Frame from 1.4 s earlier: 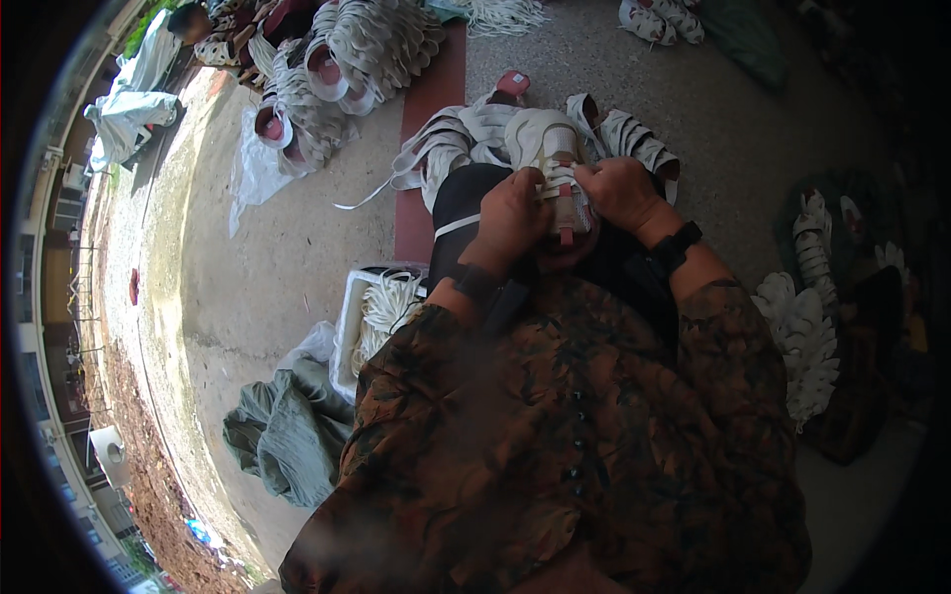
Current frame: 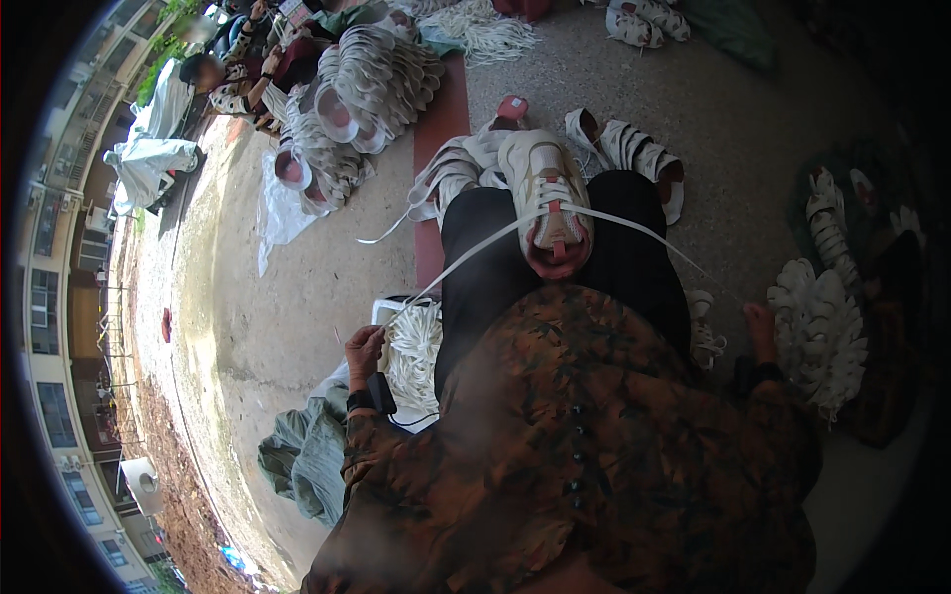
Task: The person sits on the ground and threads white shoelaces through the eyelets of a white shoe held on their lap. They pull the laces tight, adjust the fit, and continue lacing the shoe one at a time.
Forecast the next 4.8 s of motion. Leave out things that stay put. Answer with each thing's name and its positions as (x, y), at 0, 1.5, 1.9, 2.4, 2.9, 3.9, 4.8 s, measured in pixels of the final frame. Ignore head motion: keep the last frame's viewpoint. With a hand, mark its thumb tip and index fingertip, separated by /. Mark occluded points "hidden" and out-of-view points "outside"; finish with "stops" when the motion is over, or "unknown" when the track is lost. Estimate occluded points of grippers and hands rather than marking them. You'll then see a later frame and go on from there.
white and pink shoe upper: (548, 205) (553, 197) (554, 198) (552, 182) stops
left hand: (382, 330)/(383, 329) (525, 212)/(525, 220) (531, 208)/(528, 215) (539, 209)/(527, 207) (548, 227)/(542, 219) (549, 228)/(540, 223) (585, 233)/(573, 232)
right hand: (744, 308)/(744, 307) (580, 206)/(587, 204) (585, 221)/(589, 213) (567, 218)/(572, 215) (553, 218)/(554, 216) (614, 225)/(621, 237) (619, 220)/(619, 232)

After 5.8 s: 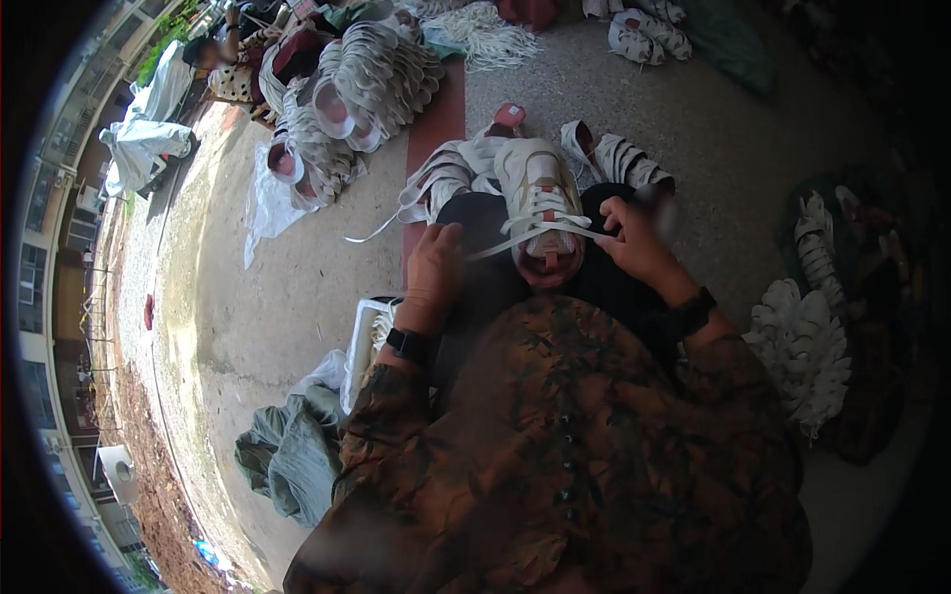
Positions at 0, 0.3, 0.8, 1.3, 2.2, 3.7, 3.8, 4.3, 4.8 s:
left hand: (458, 250)/(460, 229) (507, 230)/(507, 228) (512, 207)/(522, 214) (514, 223)/(491, 203) (406, 284)/(406, 283) (557, 257)/(553, 258) (557, 257)/(553, 258) (560, 257)/(552, 259) (558, 248)/(554, 255)
right hand: (601, 238)/(604, 214) (586, 210)/(585, 206) (583, 208)/(578, 217) (588, 232)/(586, 212) (693, 242)/(688, 239) (580, 226)/(589, 229) (583, 223)/(593, 225) (577, 226)/(582, 223) (569, 228)/(573, 224)

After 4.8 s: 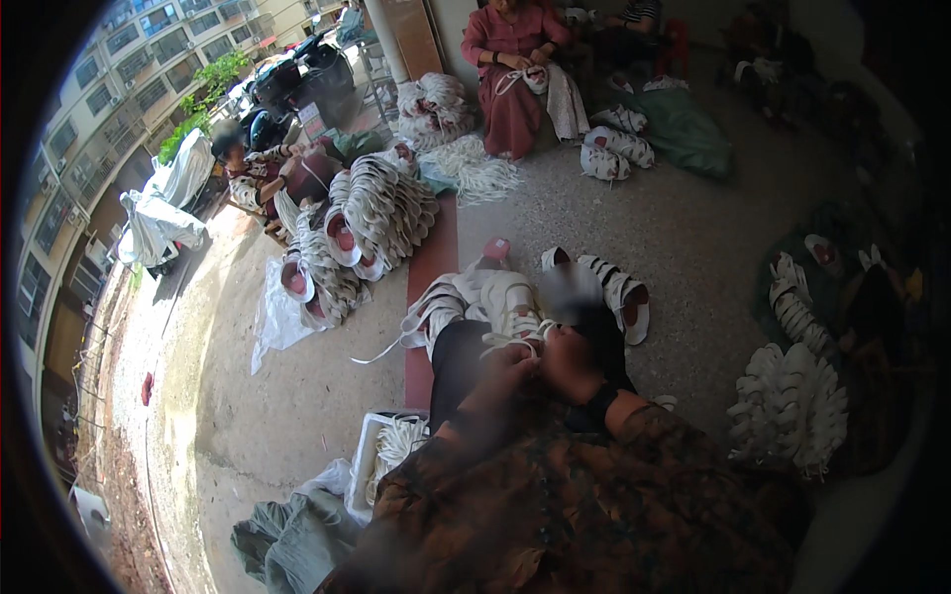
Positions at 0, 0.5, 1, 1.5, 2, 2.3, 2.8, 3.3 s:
left hand: (536, 361)/(534, 368) (539, 367)/(535, 374) (538, 360)/(538, 365) (546, 351)/(540, 357) (501, 385)/(494, 388) (446, 350)/(450, 357) (506, 356)/(503, 360) (499, 345)/(495, 348)
right hand: (546, 345)/(549, 341) (553, 340)/(563, 342) (550, 341)/(560, 343) (551, 345)/(555, 348) (547, 346)/(557, 352) (516, 362)/(523, 365) stops

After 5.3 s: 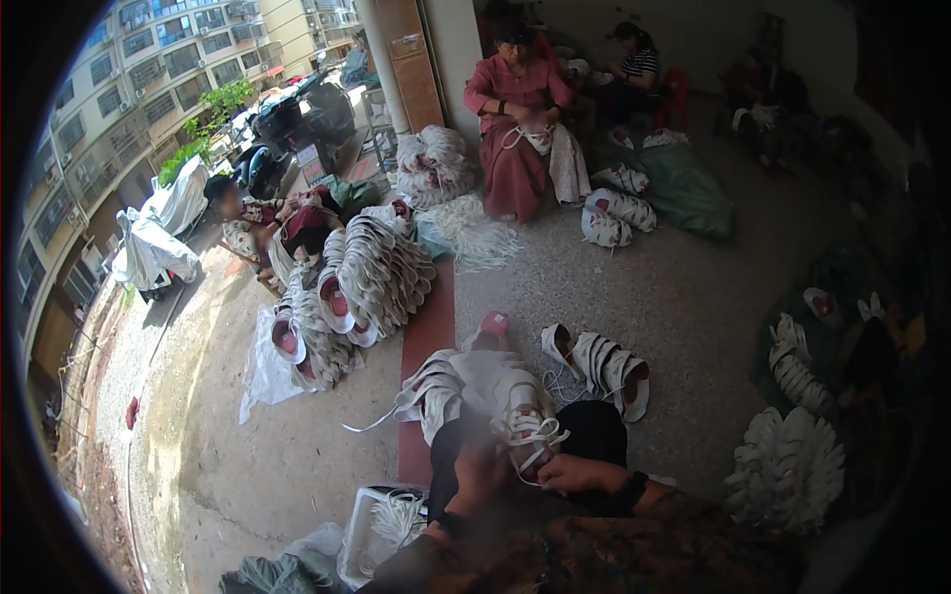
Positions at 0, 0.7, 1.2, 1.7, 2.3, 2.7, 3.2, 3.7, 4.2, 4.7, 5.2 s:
white and pink shoe upper: (522, 423) (522, 426) (525, 431) (522, 427) (583, 406) (603, 381) (529, 415) hidden hidden hidden hidden
white and pink shoe upper: hidden hidden hidden hidden (520, 420) (521, 415) (406, 418) (508, 422) (521, 413) stops
flat white shoelace: (530, 437) (532, 439) (533, 437) (531, 437) (608, 389) (619, 366) (550, 426) hidden hidden hidden hidden
left hand: (503, 456)/(498, 438) (497, 452)/(497, 446) (470, 441)/(472, 436) (468, 441)/(471, 434) (530, 480)/(533, 464) (533, 459)/(537, 448) (410, 455)/(399, 444) (500, 471)/(502, 463) (539, 468)/(541, 462) (527, 424)/(521, 406) (519, 441)/(513, 421)
right hand: (543, 487)/(546, 491) (541, 483)/(544, 487) (536, 489)/(538, 481) (525, 480)/(523, 472) (596, 453)/(593, 433) (606, 423)/(608, 397) (559, 460)/(550, 450) (533, 461)/(525, 457) (532, 418)/(544, 396) (531, 427)/(545, 401) (523, 450)/(538, 417)

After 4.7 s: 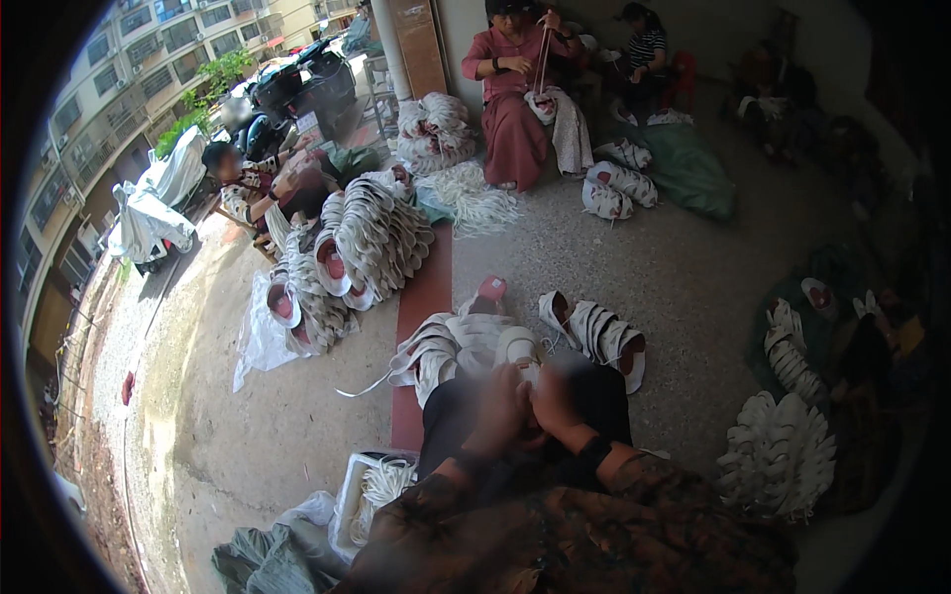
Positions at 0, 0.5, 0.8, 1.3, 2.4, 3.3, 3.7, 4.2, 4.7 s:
white and pink shoe upper: (519, 368) (513, 371) (517, 369) (518, 393) stops
flat white shoelace: hidden hidden hidden hidden (411, 510) (442, 394) (508, 433) (490, 447) (531, 413)
left hand: (523, 389)/(517, 369) (514, 405)/(509, 385) (515, 408)/(508, 386) (423, 422)/(419, 416) (418, 516)/(418, 516) (480, 433)/(475, 433) (455, 444)/(452, 444) (400, 469)/(396, 469) (535, 420)/(538, 414)
right hand: (527, 391)/(541, 366) (518, 415)/(534, 382) (521, 421)/(536, 383) (572, 397)/(580, 366) (589, 378)/(590, 356) (517, 405)/(508, 369) (567, 426)/(567, 428) (571, 420)/(572, 421) (536, 417)/(540, 418)

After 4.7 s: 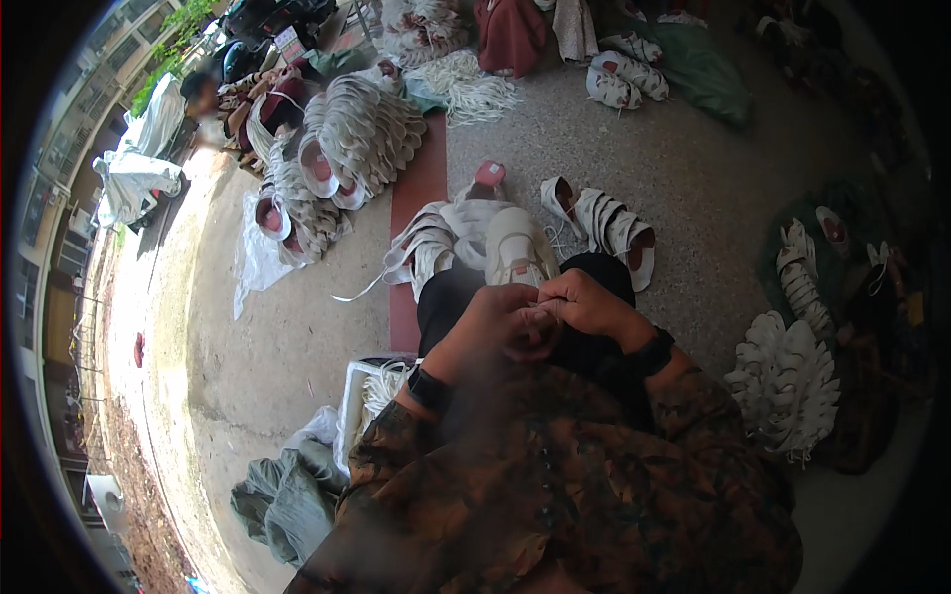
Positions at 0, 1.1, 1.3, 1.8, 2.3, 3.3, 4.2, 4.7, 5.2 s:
flat white shoelace: (536, 306) (511, 271) (513, 268) (516, 260) (523, 250) (521, 270) (523, 270) (525, 267) (509, 265)
left hand: (540, 315)/(545, 307) (503, 276)/(496, 279) (504, 273)/(497, 276) (517, 284)/(511, 279) (525, 275)/(523, 266) (457, 294)/(457, 285) (359, 341)/(356, 341) (351, 336)/(349, 333) (293, 410)/(293, 411)
right hand: (542, 311)/(546, 313) (523, 271)/(523, 268) (524, 269)/(523, 266) (520, 283)/(521, 259) (532, 267)/(533, 259) (605, 263)/(603, 253) (623, 244)/(627, 247) (822, 292)/(821, 296) (737, 318)/(739, 322)

